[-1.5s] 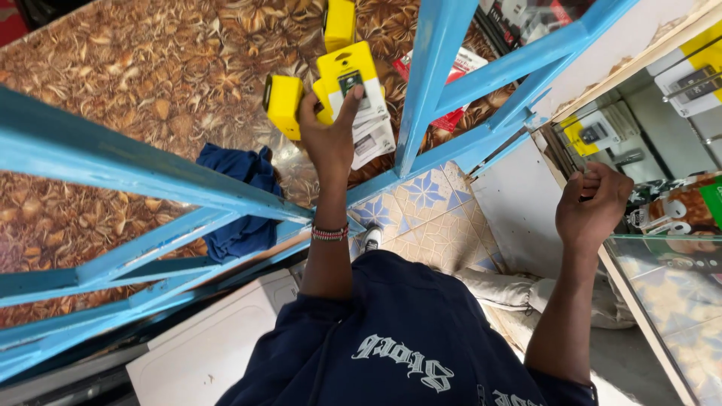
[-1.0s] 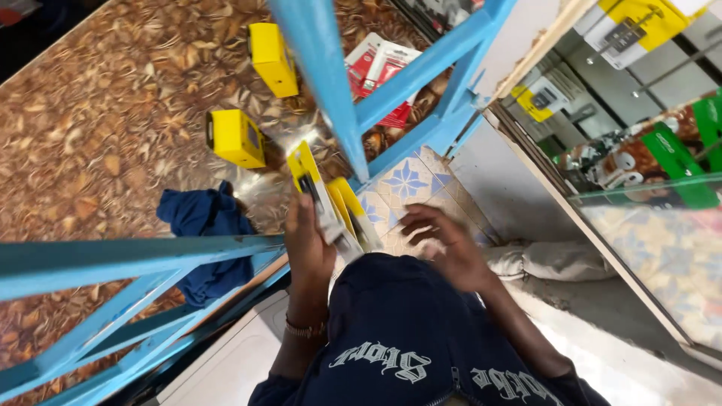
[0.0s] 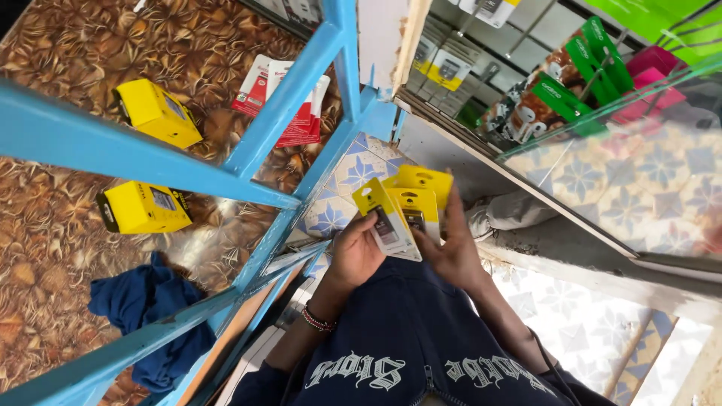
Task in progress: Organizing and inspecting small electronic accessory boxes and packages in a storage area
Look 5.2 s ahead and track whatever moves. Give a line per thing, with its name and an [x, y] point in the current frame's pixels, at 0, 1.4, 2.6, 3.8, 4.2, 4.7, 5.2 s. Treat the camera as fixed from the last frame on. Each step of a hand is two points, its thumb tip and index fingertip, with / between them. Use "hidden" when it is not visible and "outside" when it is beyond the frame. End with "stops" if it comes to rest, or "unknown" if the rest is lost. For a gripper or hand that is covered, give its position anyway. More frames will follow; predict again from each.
yellow battery packs: [420, 203] [432, 219] [458, 106] [474, 39] [454, 37] stops
yellow battery packs: [386, 220] [389, 225] [372, 226] [362, 211] [370, 204] [383, 205] [454, 69]
left hand: [372, 216]/[381, 196] [385, 229]/[402, 180] [362, 226]/[376, 192] [353, 216]/[358, 201] [375, 209]/[372, 190] [386, 215]/[372, 179] [317, 260]/[325, 233]
right hand: [409, 233]/[447, 176] [427, 228]/[458, 180] [448, 103]/[497, 62] [461, 52]/[482, 45] [406, 193]/[379, 187] [395, 218]/[387, 213] [452, 87]/[452, 93]

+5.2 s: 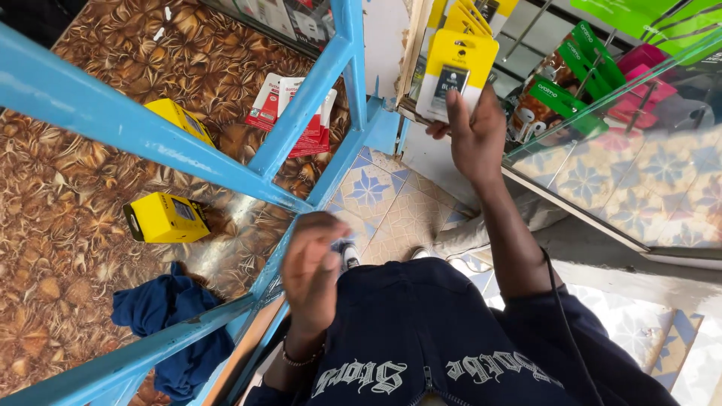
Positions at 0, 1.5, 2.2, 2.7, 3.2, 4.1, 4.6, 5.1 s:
yellow battery packs: [453, 77] [469, 31] stops
bunch of red and white battery packs: [293, 113] [293, 113] [293, 113] [276, 111] [281, 130] [289, 110] [208, 118] [248, 318]
red and white battery pack: hidden hidden hidden hidden hidden hidden [319, 88] [411, 195]
left hand: [333, 257]/[340, 233] [290, 177]/[282, 172] [187, 155]/[222, 131] [207, 143]/[231, 128] [233, 101]/[257, 86] [285, 139]/[266, 127] [233, 124]/[197, 122] [257, 336]/[218, 373]
right hand: [452, 94]/[453, 100] [460, 69]/[493, 59] [318, 153]/[329, 122] [297, 140]/[315, 110] [271, 137]/[305, 111] [277, 101]/[279, 84] [327, 121]/[323, 101] [422, 224]/[413, 205]

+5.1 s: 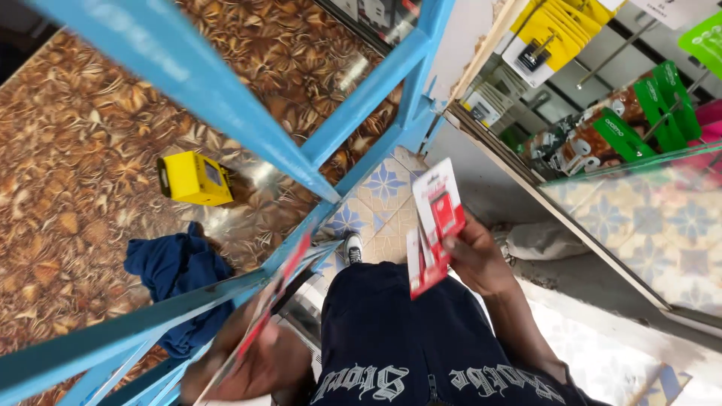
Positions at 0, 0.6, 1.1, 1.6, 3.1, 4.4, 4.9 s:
bunch of red and white battery packs: [265, 310] [416, 223] [407, 237] [425, 243] [401, 230] [411, 228] [401, 226]
red and white battery pack: [441, 209] [468, 232] [506, 218] [463, 211] [576, 126] [601, 113] [601, 113]
left hand: [270, 329]/[226, 359] [424, 253]/[411, 220] [407, 238]/[406, 229] [450, 268]/[456, 244] [415, 242]/[426, 213] [389, 208]/[425, 209] [373, 203]/[423, 211]
right hand: [446, 241]/[440, 219] [463, 265]/[467, 241] [493, 243]/[502, 227] [456, 241]/[475, 215] [574, 120]/[572, 124] [401, 251]/[417, 224] [478, 191]/[486, 191]

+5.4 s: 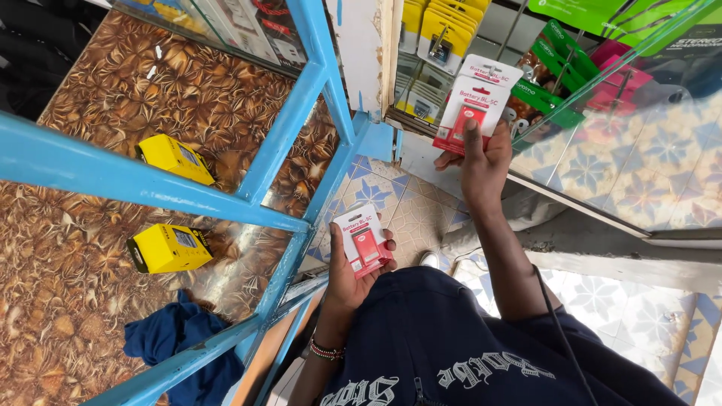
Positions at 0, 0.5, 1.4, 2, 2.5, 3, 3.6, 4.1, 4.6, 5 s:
bunch of red and white battery packs: [363, 239] [372, 241] [360, 230] [360, 237] [373, 234] [444, 137] [477, 104] [473, 105] [479, 97] [478, 83]
red and white battery pack: [470, 116] [477, 106] [489, 66] [489, 66] hidden hidden hidden hidden hidden hidden
red and white battery pack: hidden hidden [411, 185] [475, 108] [488, 76] [488, 76] hidden hidden hidden hidden
left hand: [331, 225]/[382, 218] [341, 224]/[389, 218] [358, 217]/[377, 209] [365, 229]/[379, 216] [372, 223]/[386, 214] [423, 182]/[417, 160] [450, 132]/[451, 122] [450, 113]/[458, 121] [453, 102]/[451, 108] [480, 90]/[471, 96]
right hand: [476, 121]/[475, 118] [479, 112]/[476, 111] [408, 198]/[408, 197] [478, 102]/[472, 116] [381, 240]/[379, 223] [444, 152]/[445, 161] [478, 110]/[472, 125] [472, 107]/[469, 124] [453, 138]/[450, 144] [432, 204]/[425, 219]

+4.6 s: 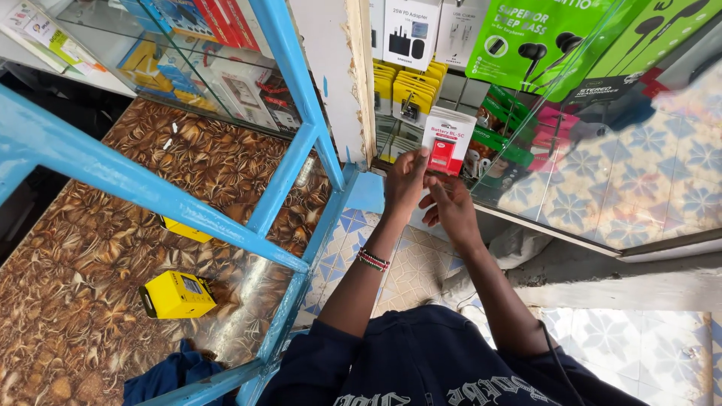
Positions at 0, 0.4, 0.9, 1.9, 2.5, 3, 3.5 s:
bunch of red and white battery packs: [447, 143] [446, 133] [459, 109] [456, 119] [440, 144] [402, 290] [342, 370]
left hand: [426, 149]/[426, 155] [447, 138]/[442, 145] [462, 118]/[457, 127] [453, 132]/[456, 120] [439, 144]/[432, 138] [390, 321]/[388, 262] outside/[335, 342]
right hand: [430, 177]/[429, 184] [421, 239]/[416, 254] [436, 255]/[431, 264] [461, 269]/[454, 276] [443, 267]/[437, 273] [393, 246]/[393, 261] [188, 245]/[176, 189]

